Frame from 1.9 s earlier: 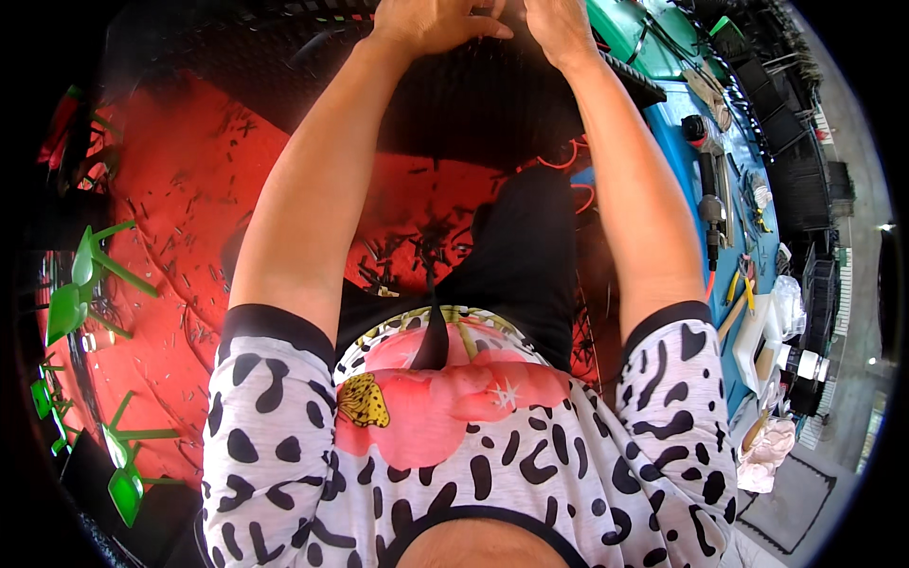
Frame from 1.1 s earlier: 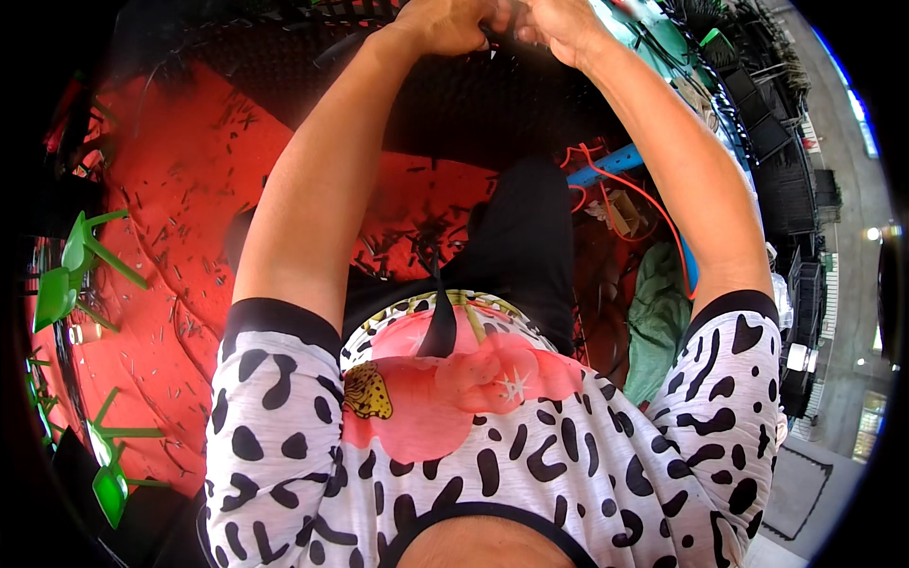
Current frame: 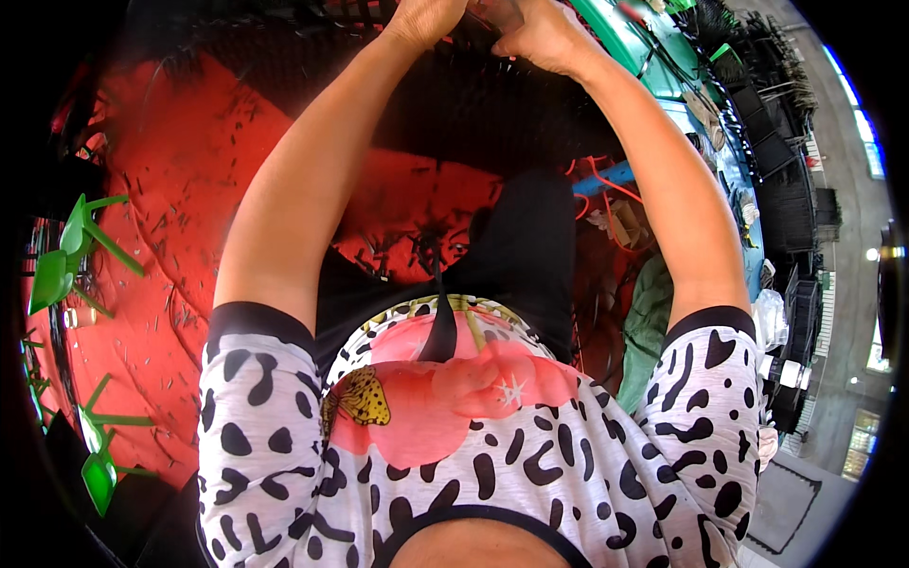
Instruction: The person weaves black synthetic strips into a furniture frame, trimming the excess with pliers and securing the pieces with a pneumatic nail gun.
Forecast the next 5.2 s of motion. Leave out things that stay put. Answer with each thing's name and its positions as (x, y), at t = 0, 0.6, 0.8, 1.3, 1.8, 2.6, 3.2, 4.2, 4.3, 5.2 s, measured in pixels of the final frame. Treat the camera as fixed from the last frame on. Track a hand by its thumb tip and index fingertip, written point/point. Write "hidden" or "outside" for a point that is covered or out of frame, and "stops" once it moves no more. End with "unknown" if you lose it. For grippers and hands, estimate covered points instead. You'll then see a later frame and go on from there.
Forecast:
black woven furniture frame: (433, 78) (437, 108) (439, 112) (452, 124) (464, 129) (332, 82) (347, 172) (373, 179) stops
black synthetic strip: hidden hidden hidden hidden hidden hidden (539, 198) (519, 203) (516, 197) (480, 147)
left hand: outside (529, 63)/(490, 22) (516, 77)/(492, 37) (521, 91)/(494, 49) (532, 77)/(495, 46) (513, 124)/(476, 100) (494, 190)/(477, 178) (468, 197)/(481, 173) (470, 193)/(483, 169) (485, 192)/(468, 176)
right hand: (497, 47)/(511, 33) (528, 9)/(527, 26) (524, 8)/(529, 33) (539, 5)/(536, 34) outside/(545, 18) (611, 100)/(625, 54) (522, 191)/(525, 180) (505, 213)/(512, 204) (503, 212)/(511, 203) (484, 181)/(497, 174)

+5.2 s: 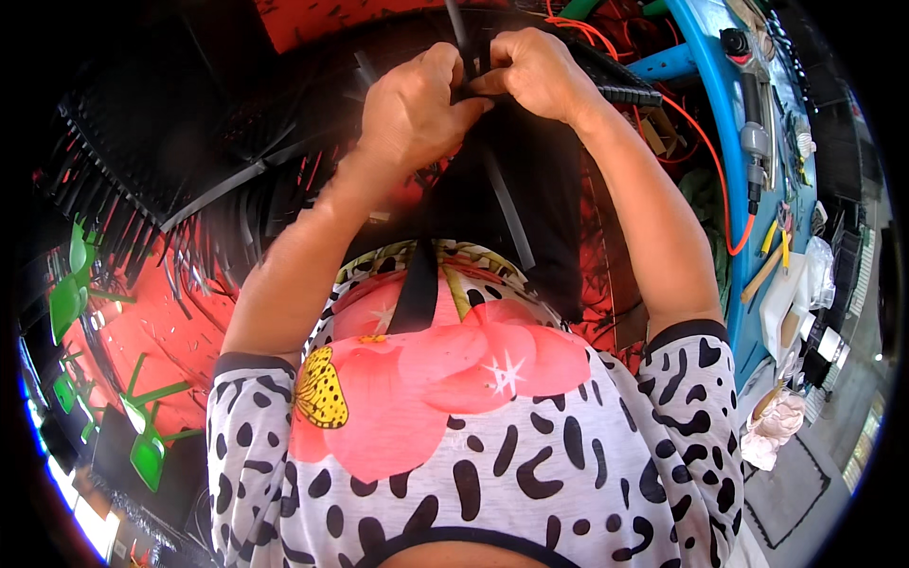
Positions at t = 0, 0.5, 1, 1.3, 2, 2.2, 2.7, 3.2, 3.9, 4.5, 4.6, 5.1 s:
black woven furniture frame: (320, 106) (306, 97) (294, 100) (293, 100) (294, 104) (294, 98) (296, 100) (300, 101) (309, 99) stops
black synthetic strip: (464, 43) (439, 45) (440, 44) (465, 102) (472, 124) (476, 134) (478, 151) (496, 60) (423, 20) (437, 56) (430, 20) (451, 33)
left hand: (476, 97)/(449, 80) (462, 105)/(426, 88) (465, 110)/(429, 97) (463, 110)/(432, 100) (460, 107)/(431, 102) (468, 110)/(433, 102) (468, 113)/(432, 104) (467, 99)/(435, 89) (466, 104)/(438, 86) (465, 102)/(430, 88) stops
right hand: (476, 83)/(495, 73) (447, 86)/(461, 75) (455, 93)/(478, 83) (464, 99)/(480, 93) (515, 100)/(508, 124) (520, 119)/(511, 142) (515, 151)/(508, 175) (472, 69)/(490, 72) (417, 30)/(462, 34) (413, 55)/(440, 59) (412, 39)/(439, 52) (455, 71)/(463, 51)

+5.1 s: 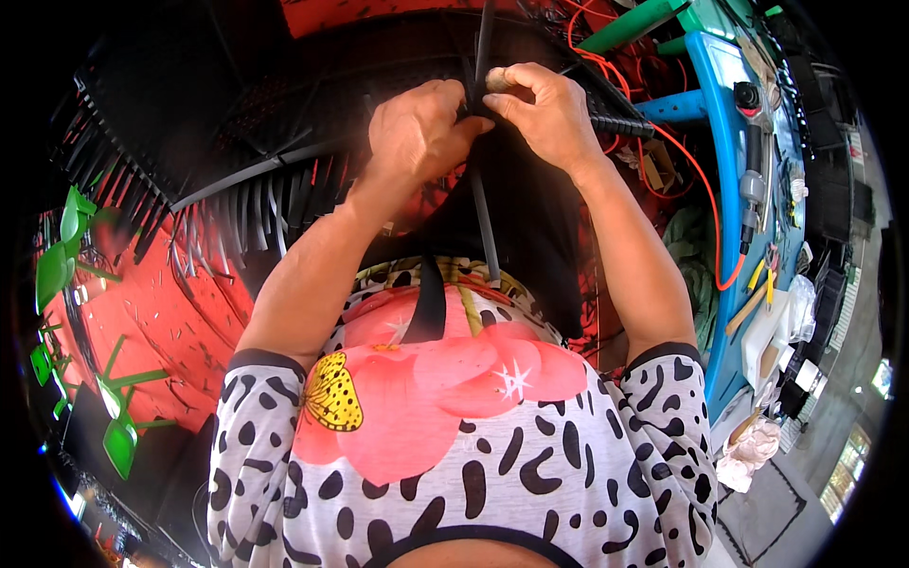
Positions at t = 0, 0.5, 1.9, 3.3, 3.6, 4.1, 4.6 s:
black synthetic strip: (483, 57) (480, 74) (478, 72) (463, 75) stops
left hand: (485, 123)/(452, 110) (479, 122)/(454, 111) (481, 131)/(452, 80) (478, 128)/(446, 114) (478, 125)/(449, 113) (480, 126)/(457, 104) (473, 130)/(454, 112)
right hand: (482, 94)/(491, 76) (474, 112)/(480, 100) (489, 103)/(493, 71) (478, 101)/(471, 71) (474, 99)/(470, 65) (473, 103)/(458, 70) (477, 105)/(480, 37)

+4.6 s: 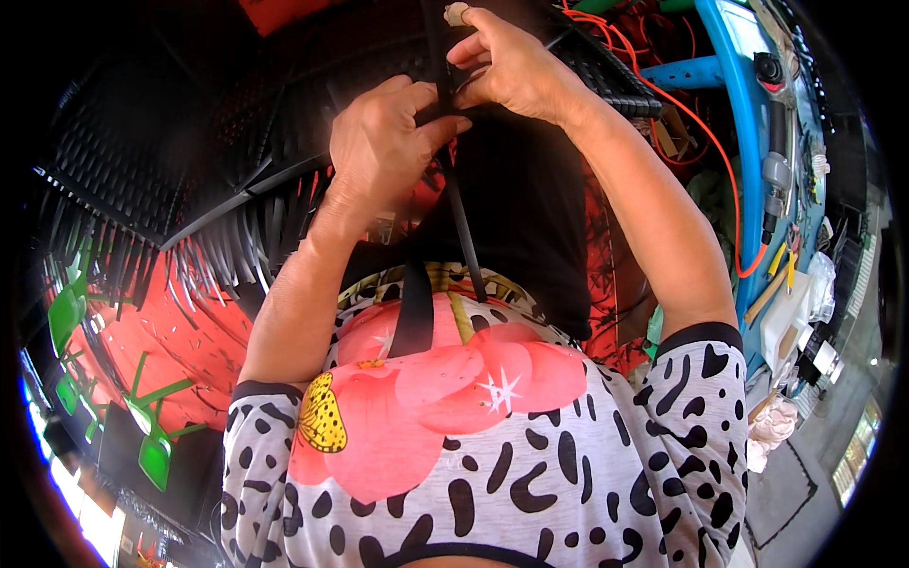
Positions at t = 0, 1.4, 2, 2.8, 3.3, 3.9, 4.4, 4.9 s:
black woven furniture frame: (303, 102) (309, 95) (302, 121) (323, 120) (325, 123) (312, 125) (297, 112) (289, 102)
gray pneumatic nail gun: (774, 125) (795, 139) (632, 118) (608, 80) (609, 57) (652, 80) (809, 161) (781, 134)
left hand: (455, 121)/(431, 103) (465, 117)/(440, 104) (467, 119)/(438, 113) (491, 130)/(465, 111) (498, 134)/(469, 107) (482, 129)/(448, 109) (451, 125)/(419, 109) (428, 130)/(408, 96)
right hand: (459, 91)/(453, 13) (783, 129)/(791, 138) (672, 244)/(674, 205) (673, 168)/(667, 160) (674, 129)/(674, 134) (694, 142)/(680, 130) (793, 139)/(803, 149) (760, 82)/(779, 73)

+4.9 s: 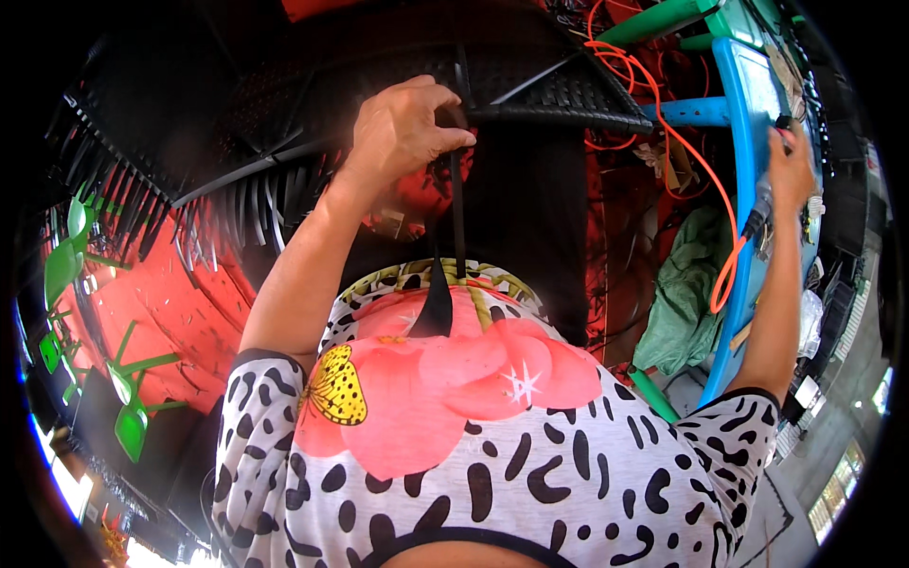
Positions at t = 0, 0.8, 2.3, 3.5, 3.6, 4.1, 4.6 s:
black synthetic strip: hidden (473, 113) (522, 112) (487, 53) (483, 53) (475, 64) (466, 70)
left hand: (454, 133)/(439, 99) (454, 115)/(453, 84) (472, 109)/(468, 85) (479, 120)/(454, 101) (480, 119)/(455, 100) (478, 127)/(451, 107) (477, 131)/(459, 104)
right hand: (760, 119)/(779, 112) (486, 127)/(485, 125) (509, 108)/(515, 105) (478, 86)/(491, 79) (476, 90)/(477, 83) (470, 98)/(459, 92) (465, 112)/(466, 107)

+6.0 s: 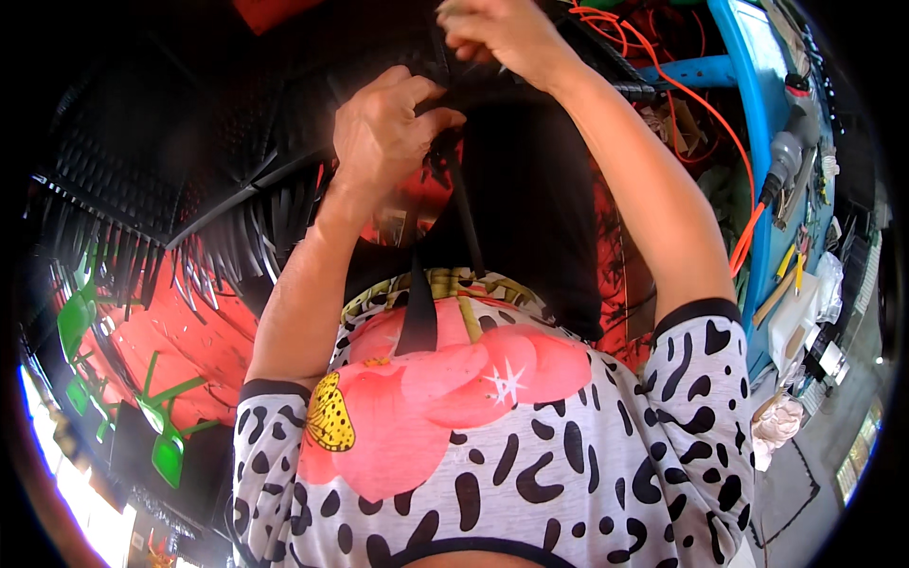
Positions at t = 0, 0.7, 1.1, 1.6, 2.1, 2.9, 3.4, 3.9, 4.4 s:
black woven furniture frame: (301, 99) (311, 94) (272, 121) (295, 115) (305, 131) (322, 123) (324, 125) (318, 130) (319, 140)
gray pneumatic nail gun: (791, 128) (791, 128) (792, 128) (184, 360) (302, 188) (217, 225) (164, 245) (132, 279) (112, 315)
left hand: (453, 113)/(433, 89) (424, 126)/(408, 108) (430, 118)/(408, 99) (452, 109)/(435, 88) (459, 112)/(440, 95) (479, 115)/(462, 93) (479, 117)/(462, 100) (480, 121)/(458, 105) (470, 121)/(456, 117)
right hand: (438, 27)/(437, 26) (779, 96)/(795, 125) (779, 111)/(785, 116) (688, 204)/(689, 181) (566, 166)/(576, 168) (572, 103)/(597, 131) (548, 88)/(579, 122) (569, 65)/(600, 104) (637, 59)/(638, 82)

